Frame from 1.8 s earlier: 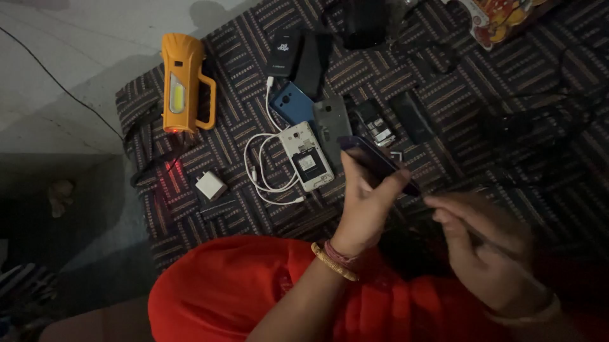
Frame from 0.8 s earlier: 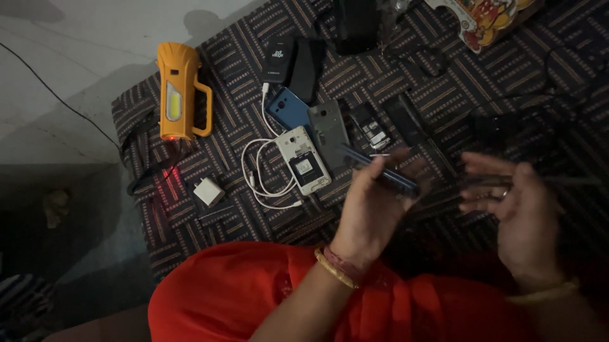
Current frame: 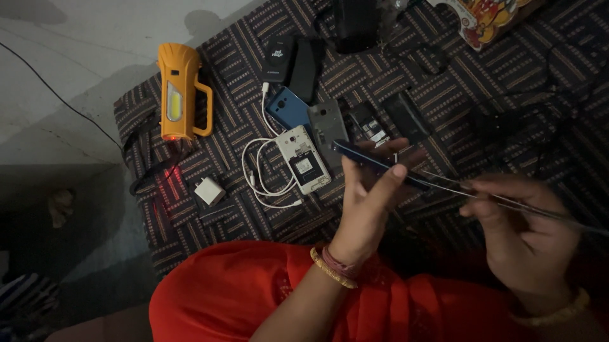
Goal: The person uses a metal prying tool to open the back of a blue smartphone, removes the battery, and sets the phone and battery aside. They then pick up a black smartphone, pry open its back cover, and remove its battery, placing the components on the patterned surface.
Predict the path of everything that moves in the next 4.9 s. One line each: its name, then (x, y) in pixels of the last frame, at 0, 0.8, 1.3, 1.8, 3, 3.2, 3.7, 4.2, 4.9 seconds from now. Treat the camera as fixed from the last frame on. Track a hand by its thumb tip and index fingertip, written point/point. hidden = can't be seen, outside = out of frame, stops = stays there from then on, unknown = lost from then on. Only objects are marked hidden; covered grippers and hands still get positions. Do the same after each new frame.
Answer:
dark blue keypad phone: (378, 164) (376, 170) (378, 168) (390, 169) (375, 168) stops
long metal tweezers: (514, 205) (495, 225) (494, 221) (550, 170) (502, 214) (499, 219) (480, 243) (465, 244) (486, 221)
left hand: (399, 171)/(376, 142) (408, 177)/(385, 163) (403, 172)/(400, 165) (402, 174)/(396, 159) (393, 174)/(379, 151) (396, 174)/(380, 149) (396, 175)/(378, 157) (393, 172)/(378, 158) (382, 164)/(391, 161)
right hand: (476, 200)/(479, 185) (459, 204)/(463, 190) (459, 195)/(461, 184) (525, 159)/(530, 146) (473, 205)/(467, 194) (468, 208)/(464, 197) (447, 212)/(454, 200) (436, 215)/(441, 205) (458, 208)/(455, 196)

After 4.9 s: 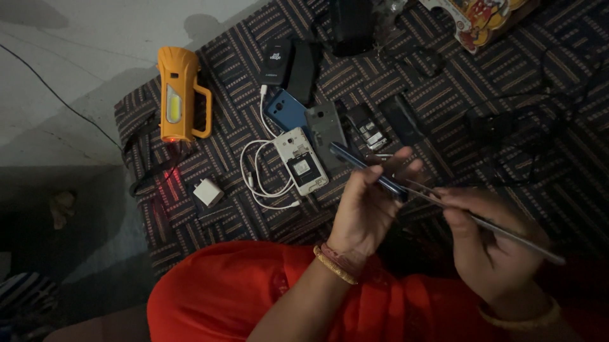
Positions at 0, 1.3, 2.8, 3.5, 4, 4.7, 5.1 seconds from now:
dark blue keypad phone: (369, 171) (363, 168) (367, 167) (375, 170) (382, 170) stops
long metal tweezers: (481, 221) (469, 250) (495, 206) (492, 241) (483, 242) (500, 218) (499, 220)
left hand: (377, 165)/(386, 162) (369, 163)/(383, 159) (392, 182)/(381, 145) (403, 185)/(386, 155) (416, 195)/(397, 158) (416, 196)/(397, 167) (417, 198)/(398, 167)
right hand: (452, 208)/(450, 196) (439, 230)/(438, 216) (463, 194)/(455, 184) (460, 227)/(458, 204) (450, 217)/(453, 199) (465, 199)/(465, 186) (461, 201)/(461, 189)

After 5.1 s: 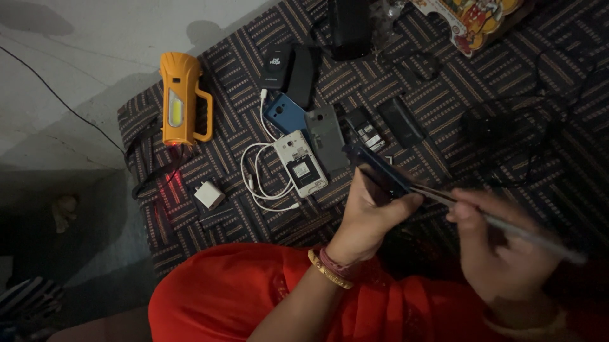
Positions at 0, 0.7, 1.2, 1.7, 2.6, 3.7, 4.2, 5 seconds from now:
dark blue keypad phone: (385, 173) (393, 180) (393, 180) (391, 181) (390, 177) (390, 181) (397, 185) (398, 186)
long metal tweezers: (497, 222) (489, 231) (497, 219) (469, 238) (469, 257) (464, 250) (491, 232) (499, 221)
left hand: (416, 200)/(397, 169) (429, 209)/(406, 177) (427, 212)/(409, 168) (420, 203)/(407, 160) (425, 197)/(396, 154) (419, 205)/(407, 169) (425, 208)/(409, 172) (425, 211)/(410, 171)
right hand: (460, 203)/(459, 191) (453, 208)/(449, 191) (456, 201)/(449, 192) (438, 213)/(438, 198) (433, 235)/(439, 218) (430, 224)/(434, 206) (453, 212)/(449, 198) (461, 206)/(451, 198)

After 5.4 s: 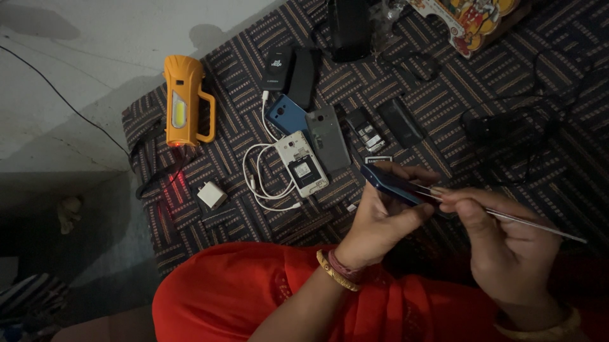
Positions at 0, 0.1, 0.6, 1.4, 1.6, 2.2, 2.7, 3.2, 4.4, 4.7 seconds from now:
long metal tweezers: (501, 216) (496, 220) (473, 244) (477, 260) (473, 254) (466, 248) (464, 249) (464, 247) (469, 269) (498, 251)
left hand: (423, 211)/(409, 173) (423, 209)/(407, 172) (421, 200)/(406, 169) (420, 187)/(411, 171) (427, 192)/(417, 170) (428, 197)/(423, 177) (430, 198)/(419, 179) (429, 200)/(419, 179) (444, 220)/(420, 177) (447, 220)/(423, 183)
right hand: (463, 201)/(451, 196) (459, 205)/(449, 197) (433, 215)/(439, 200) (445, 232)/(448, 220) (438, 229)/(443, 212) (429, 224)/(438, 207) (430, 222)/(437, 207) (430, 224)/(436, 207) (441, 238)/(442, 224) (455, 217)/(451, 205)

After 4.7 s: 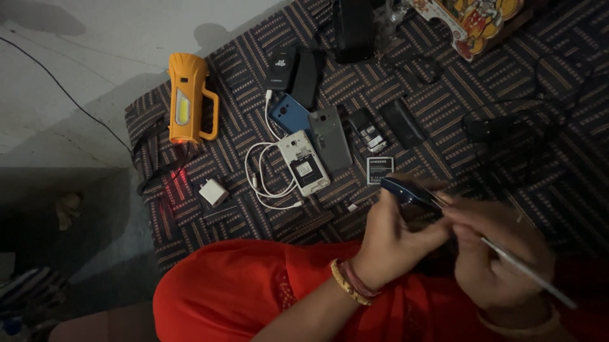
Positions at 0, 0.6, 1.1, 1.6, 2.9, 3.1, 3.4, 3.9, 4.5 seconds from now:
dark blue keypad phone: (409, 194) (407, 197) (406, 197) (399, 188) (418, 192) (428, 197) (439, 196) (445, 197) (432, 190)
long metal tweezers: (501, 251) (513, 233) (515, 230) (450, 255) (526, 182) (536, 196) (543, 201) (551, 212) (541, 214)
left hand: (450, 221)/(427, 184) (443, 219)/(419, 182) (443, 217)/(419, 182) (438, 213)/(425, 176) (404, 193)/(440, 181) (412, 203)/(443, 177) (418, 191)/(448, 178) (432, 207)/(446, 175) (431, 197)/(435, 162)
right hand: (458, 217)/(454, 205) (468, 216)/(457, 205) (467, 213)/(454, 206) (422, 231)/(427, 217) (538, 179)/(524, 177) (493, 190)/(488, 181) (508, 194)/(494, 185) (498, 200)/(490, 194) (489, 198)/(482, 193)

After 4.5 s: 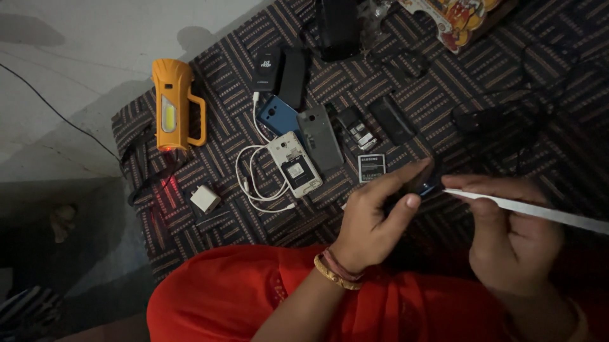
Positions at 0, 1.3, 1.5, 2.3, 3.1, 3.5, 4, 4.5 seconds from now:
dark blue keypad phone: (420, 188) (425, 194) (428, 196) (424, 195) (393, 173) (425, 209) (415, 201) (414, 204)
long metal tweezers: (528, 209) (533, 185) (532, 195) (531, 206) (532, 181) (537, 164) (525, 173) (520, 173)
left hand: (418, 195)/(422, 159) (419, 205)/(422, 182) (423, 208)/(425, 182) (424, 204)/(419, 177) (376, 166)/(394, 155) (426, 195)/(428, 174) (436, 203)/(419, 185) (436, 217)/(417, 193)
right hand: (476, 195)/(469, 189) (482, 186)/(474, 183) (484, 192)/(471, 194) (467, 193)/(460, 188) (451, 192)/(440, 191) (475, 178)/(463, 168) (453, 184)/(442, 183) (447, 191)/(439, 191)

